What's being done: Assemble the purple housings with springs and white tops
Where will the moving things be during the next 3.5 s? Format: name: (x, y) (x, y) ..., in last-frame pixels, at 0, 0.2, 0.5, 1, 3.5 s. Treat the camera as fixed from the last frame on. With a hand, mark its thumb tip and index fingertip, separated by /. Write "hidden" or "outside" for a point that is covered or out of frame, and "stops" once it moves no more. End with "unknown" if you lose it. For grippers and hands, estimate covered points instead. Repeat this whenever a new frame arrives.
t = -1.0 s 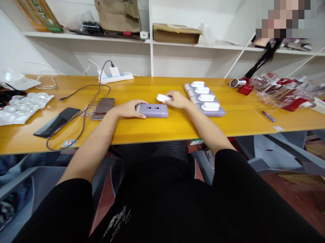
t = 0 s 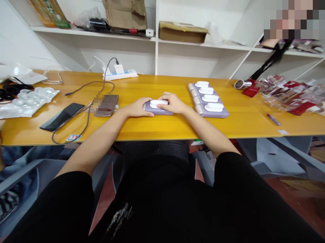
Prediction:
purple housing: (158, 110) (158, 110) (158, 110) (158, 109) (196, 82)
white oval top: (158, 103) (158, 103) (158, 104) (158, 103) (197, 78)
right hand: (157, 106)/(157, 103) (156, 106)/(155, 104) (155, 107)/(155, 103) (155, 107)/(154, 103) (192, 80)/(197, 80)

